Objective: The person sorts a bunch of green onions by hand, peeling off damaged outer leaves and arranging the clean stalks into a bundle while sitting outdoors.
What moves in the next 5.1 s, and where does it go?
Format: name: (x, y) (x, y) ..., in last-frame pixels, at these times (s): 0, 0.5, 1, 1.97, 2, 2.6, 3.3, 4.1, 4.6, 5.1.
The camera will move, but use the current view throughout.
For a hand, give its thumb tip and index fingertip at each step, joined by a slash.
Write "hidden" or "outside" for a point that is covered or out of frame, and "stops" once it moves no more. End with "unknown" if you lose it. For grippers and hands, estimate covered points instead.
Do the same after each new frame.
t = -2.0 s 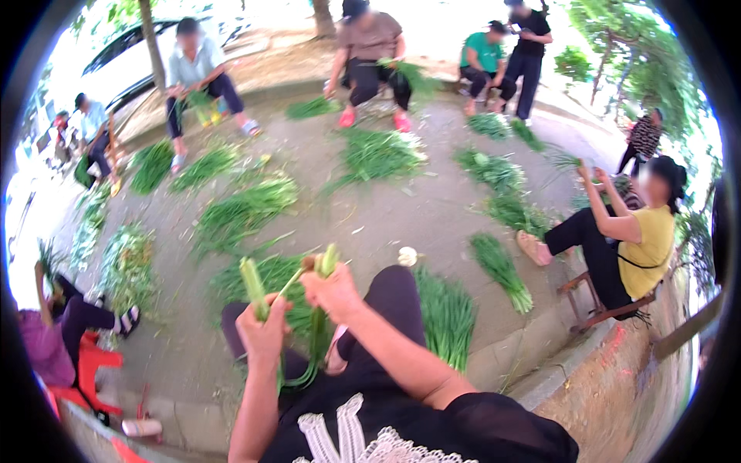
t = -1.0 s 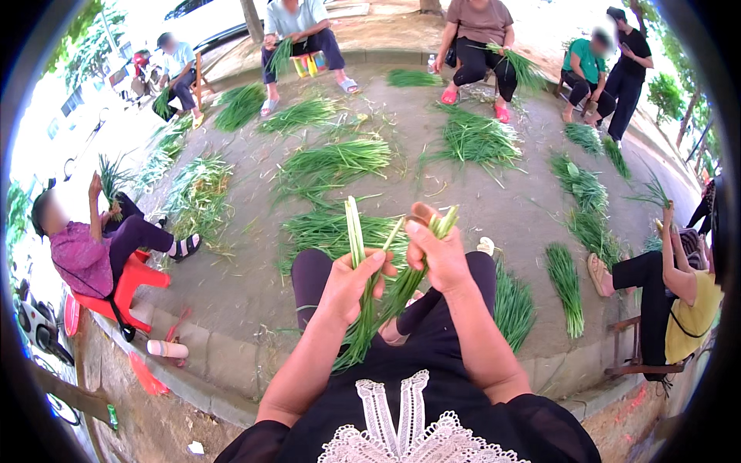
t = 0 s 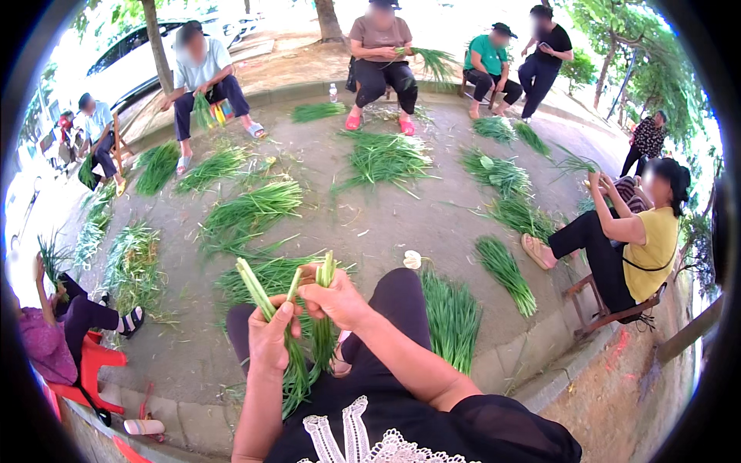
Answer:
bundle of green onions: (323, 310) (327, 316) (343, 303) (322, 317) (322, 317) (342, 305) (329, 317) (330, 315) (354, 305) (344, 306)
small bunch of green onion stalks: (281, 330) (268, 319) (258, 329) (274, 320) (274, 320) (260, 323) (277, 328) (282, 322) (233, 341) (254, 336)
left hand: (285, 306)/(287, 299) (267, 292)/(269, 287) (252, 294)/(258, 294) (285, 296)/(284, 291) (285, 296)/(284, 292) (271, 294)/(266, 290) (294, 309)/(291, 305) (288, 299)/(286, 294) (218, 303)/(217, 296) (259, 308)/(255, 301)
right hand: (301, 287)/(294, 273) (309, 291)/(305, 275) (342, 253)/(340, 239) (299, 297)/(294, 287) (301, 297)/(295, 286) (329, 266)/(329, 254) (305, 284)/(305, 283) (307, 288)/(299, 279) (360, 256)/(363, 256) (339, 259)/(343, 250)

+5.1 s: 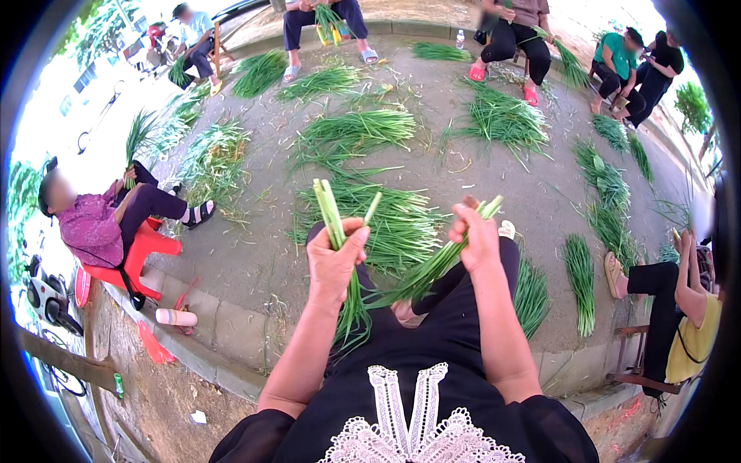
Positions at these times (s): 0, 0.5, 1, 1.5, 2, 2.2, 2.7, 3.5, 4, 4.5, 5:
bundle of green onions: (446, 257) (422, 274) (423, 273) (431, 263) (438, 262) (445, 259) (456, 255) (485, 241) (485, 239) (438, 255) (443, 255)
small bunch of green onion stalks: (345, 260) (381, 252) (380, 248) (385, 255) (380, 258) (376, 260) (355, 256) (284, 267) (312, 249) (390, 265) (381, 265)
left hand: (363, 232)/(360, 223) (402, 246)/(402, 241) (401, 243)/(396, 236) (412, 242)/(412, 237) (395, 227)/(401, 224) (390, 225)/(395, 222) (363, 212)/(372, 210) (263, 208)/(272, 209) (316, 211)/(339, 212) (414, 257)/(422, 278) (401, 239)/(411, 249)
right hand: (460, 206)/(464, 199) (418, 217)/(415, 214) (428, 217)/(425, 210) (437, 216)/(433, 201) (442, 223)/(437, 208) (453, 217)/(452, 203) (478, 197)/(478, 195) (543, 186)/(532, 191) (551, 184)/(541, 189) (414, 221)/(410, 223) (460, 195)/(456, 192)

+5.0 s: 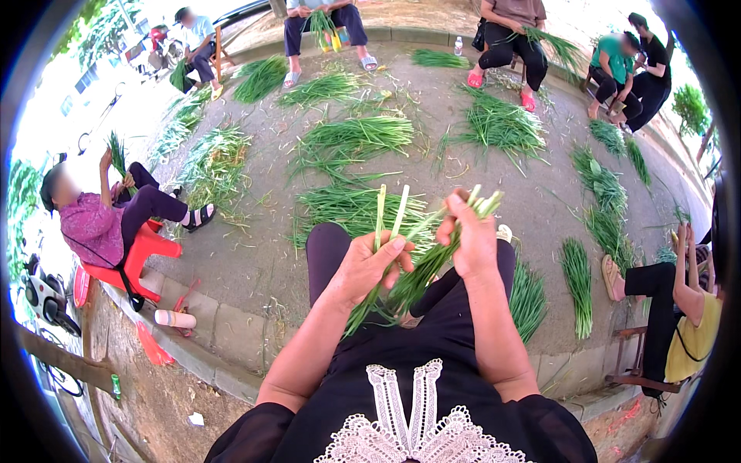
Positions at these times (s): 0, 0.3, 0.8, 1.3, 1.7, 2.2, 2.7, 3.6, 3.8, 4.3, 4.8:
bundle of green onions: (440, 255) (439, 259) (435, 262) (467, 237) (474, 228) (479, 248) (438, 257) (466, 243) (467, 243) (454, 255) (438, 252)
small bunch of green onion stalks: (380, 264) (383, 257) (389, 261) (303, 257) (313, 251) (334, 263) (385, 257) (315, 247) (319, 246) (402, 242) hidden
left hand: (399, 238)/(409, 248) (400, 235)/(409, 244) (406, 237)/(417, 244) (291, 204)/(305, 200) (311, 212)/(326, 203) (340, 225)/(361, 227) (408, 241)/(420, 255) (324, 208)/(335, 209) (333, 208)/(342, 208) (438, 247)/(427, 237) (443, 267)/(432, 257)
right hand: (455, 197)/(452, 194) (445, 205)/(442, 204) (438, 207)/(431, 220) (529, 187)/(520, 192) (546, 187)/(539, 193) (557, 185)/(550, 190) (419, 214)/(421, 217) (522, 183)/(515, 189) (526, 181)/(520, 186) (483, 189)/(475, 200) (457, 204)/(449, 212)

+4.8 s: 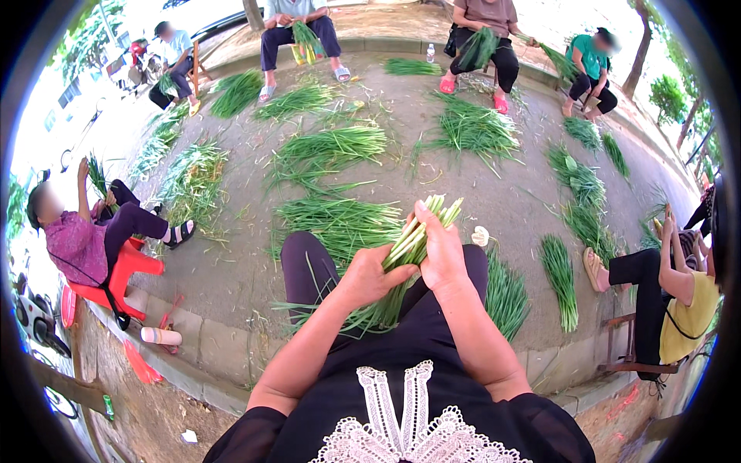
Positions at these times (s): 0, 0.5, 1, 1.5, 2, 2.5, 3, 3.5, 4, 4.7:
bundle of green onions: (408, 255) (414, 257) (414, 258) (420, 268) (409, 260) (409, 260) (407, 254) (411, 255) (409, 258) (399, 263)
small bunch of green onion stalks: hidden hidden hidden hidden hidden hidden hidden (380, 250) (380, 243) (352, 257)
left hand: (414, 269)/(403, 260) (413, 273)/(407, 274) (423, 290)/(420, 278) (420, 296)/(420, 284) (417, 281)/(422, 277) (411, 276)/(407, 269) (409, 260)/(406, 253) (404, 255)/(402, 253) (396, 252)/(395, 252) (375, 239)/(389, 246)
right hand: (422, 206)/(416, 215) (414, 213)/(412, 221) (414, 222)/(434, 192) (416, 239)/(424, 209) (433, 215)/(428, 190) (420, 210)/(403, 216) (424, 202)/(412, 212) (415, 210)/(404, 214) (415, 212)/(401, 214) (422, 202)/(406, 209)

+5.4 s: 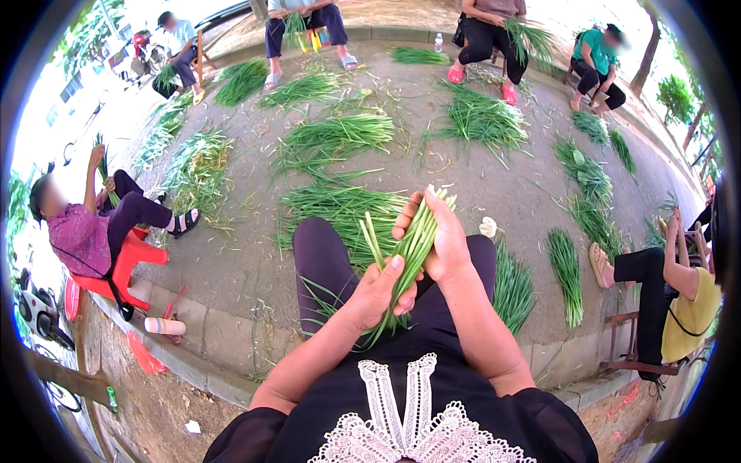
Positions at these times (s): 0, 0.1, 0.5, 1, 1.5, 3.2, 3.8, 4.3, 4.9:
bundle of green onions: (413, 249) (407, 249) (400, 243) (401, 243) (398, 239) (389, 236) (416, 245) (462, 252) (430, 254)
small bunch of green onion stalks: (379, 260) (374, 257) (371, 255) (381, 257) (372, 254) (363, 247) (393, 248) (350, 256) (381, 256)
left hand: (396, 254)/(419, 278) (395, 253)/(415, 274) (393, 248)/(407, 261) (402, 255)/(405, 265) (394, 247)/(401, 260) (385, 240)/(392, 254) (410, 248)/(418, 270) (366, 228)/(382, 237) (405, 244)/(413, 251)
right hand: (430, 191)/(415, 202) (449, 184)/(433, 186) (415, 245)/(431, 201) (425, 234)/(433, 197) (471, 208)/(482, 178) (491, 194)/(499, 173) (425, 215)/(408, 209) (494, 189)/(495, 187) (416, 217)/(417, 212)

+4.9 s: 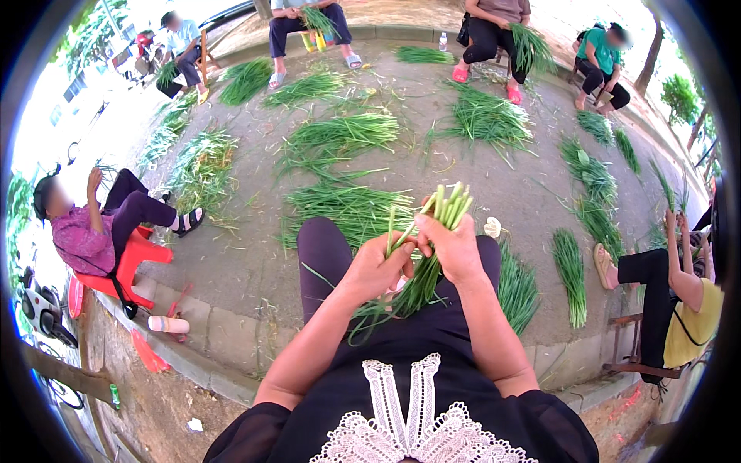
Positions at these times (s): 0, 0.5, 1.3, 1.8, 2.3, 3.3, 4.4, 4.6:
bundle of green onions: (433, 255) (441, 254) (434, 249) (442, 252) (441, 250) (447, 250) (449, 251) (443, 248)
small bunch of green onion stalks: (384, 257) (388, 253) (391, 251) (396, 250) (391, 248) (401, 253) (393, 266) (391, 262)
left hand: (408, 244)/(416, 252) (404, 240)/(410, 236) (403, 246)/(404, 234) (405, 243)/(409, 239) (399, 237)/(411, 241) (410, 244)/(420, 250) (399, 242)/(409, 256) (395, 240)/(404, 252)
right hand: (419, 218)/(420, 213) (430, 218)/(428, 211) (425, 223)/(425, 217) (438, 220)/(440, 203) (434, 214)/(436, 203) (451, 208)/(451, 189) (437, 218)/(437, 221) (432, 216)/(429, 209)

